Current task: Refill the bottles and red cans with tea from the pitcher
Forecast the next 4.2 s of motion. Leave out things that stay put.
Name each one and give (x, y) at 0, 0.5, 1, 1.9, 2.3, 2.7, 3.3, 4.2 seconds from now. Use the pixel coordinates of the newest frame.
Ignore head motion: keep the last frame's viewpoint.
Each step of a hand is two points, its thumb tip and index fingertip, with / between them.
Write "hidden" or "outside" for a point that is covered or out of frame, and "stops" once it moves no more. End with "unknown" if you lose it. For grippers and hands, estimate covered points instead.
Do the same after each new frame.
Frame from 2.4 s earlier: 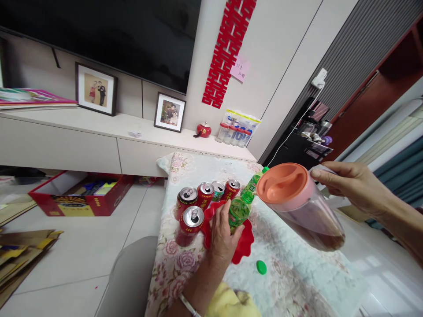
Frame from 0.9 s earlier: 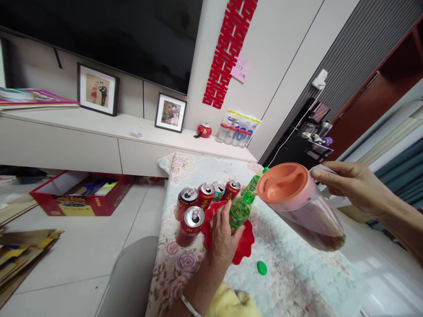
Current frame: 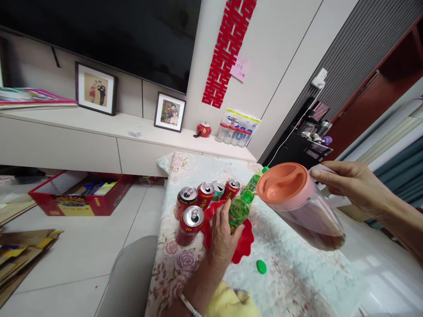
clear pitcher with orange lid: (301, 206) (301, 206) (300, 206) (299, 206) (298, 206) (298, 206) (297, 206) (285, 200)
right hand: (310, 174)/(321, 183) (308, 174)/(318, 183) (307, 173)/(317, 183) (306, 174)/(319, 184) (307, 174)/(320, 184) (305, 174)/(316, 185) (304, 174)/(316, 184) (318, 188)/(324, 205)

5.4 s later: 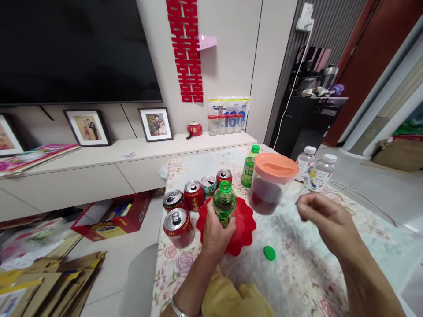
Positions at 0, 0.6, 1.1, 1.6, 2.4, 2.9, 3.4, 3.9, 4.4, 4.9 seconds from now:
green bottle cap: (270, 253) (267, 250) (261, 214) (238, 177) (225, 187) stops
right hand: (295, 207)/(298, 208) (271, 260)/(264, 250) (260, 215)/(254, 210) (235, 183)/(225, 177) (226, 186)/(214, 183) (225, 187)/(214, 182) (229, 188)/(221, 172) (225, 189)/(225, 165) (225, 187)/(223, 166) (227, 188)/(221, 168)

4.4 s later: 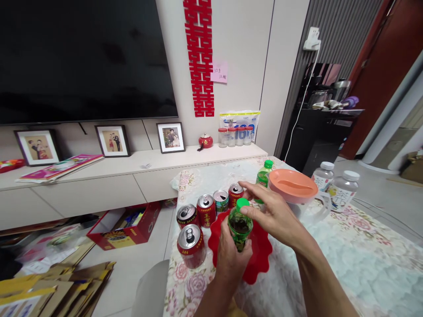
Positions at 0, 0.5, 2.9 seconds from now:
yellow cloth: (235, 311) (235, 311) (335, 287)
left hand: (246, 240)/(231, 215) (245, 241)/(232, 215) (257, 243)/(238, 218)
right hand: (241, 205)/(238, 183) (243, 206)/(236, 185) (357, 249)/(354, 235)

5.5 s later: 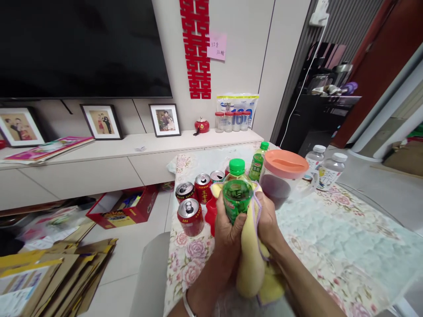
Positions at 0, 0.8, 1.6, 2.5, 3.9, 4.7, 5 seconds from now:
green plastic tea bottle: (237, 197) (244, 193) (263, 208) (238, 189) (248, 190) (257, 195) (261, 208)
green bottle cap: (237, 166) (244, 164) (285, 183) (238, 158) (254, 160) (264, 164) (283, 179)
yellow cloth: (254, 255) (255, 253) hidden (257, 257) (258, 256) (264, 255) (269, 250)
left hand: (241, 207)/(220, 186) (242, 207)/(231, 190) (261, 221)/(248, 196) (232, 199)/(233, 192) (238, 205)/(235, 189) (254, 215)/(247, 196) (258, 222)/(247, 197)
right hand: (257, 190)/(240, 190) (257, 212)/(248, 195) unknown

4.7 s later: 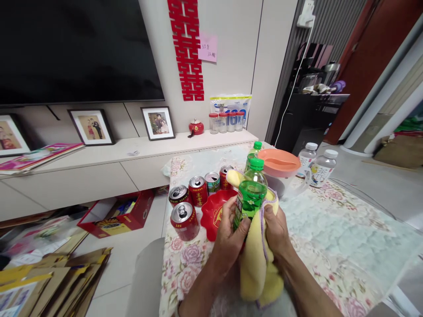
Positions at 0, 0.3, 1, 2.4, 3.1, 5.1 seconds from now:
green plastic tea bottle: (251, 195) (255, 208) (264, 215) (253, 197) (263, 198) (240, 183)
green bottle cap: (256, 164) (276, 178) (296, 197) (260, 158) (281, 167) (234, 149)
yellow cloth: (259, 255) (264, 250) (271, 251) (263, 258) stops
left hand: (248, 215)/(241, 197) (253, 222)/(241, 198) (261, 230)/(250, 205) (244, 214)/(238, 196) (250, 223)/(246, 199) (257, 197)/(235, 184)
right hand: (265, 202)/(255, 188) (278, 203)/(278, 181) (288, 205)/(278, 182) (271, 198)/(258, 208) (263, 207)/(262, 200) (257, 202)/(237, 207)

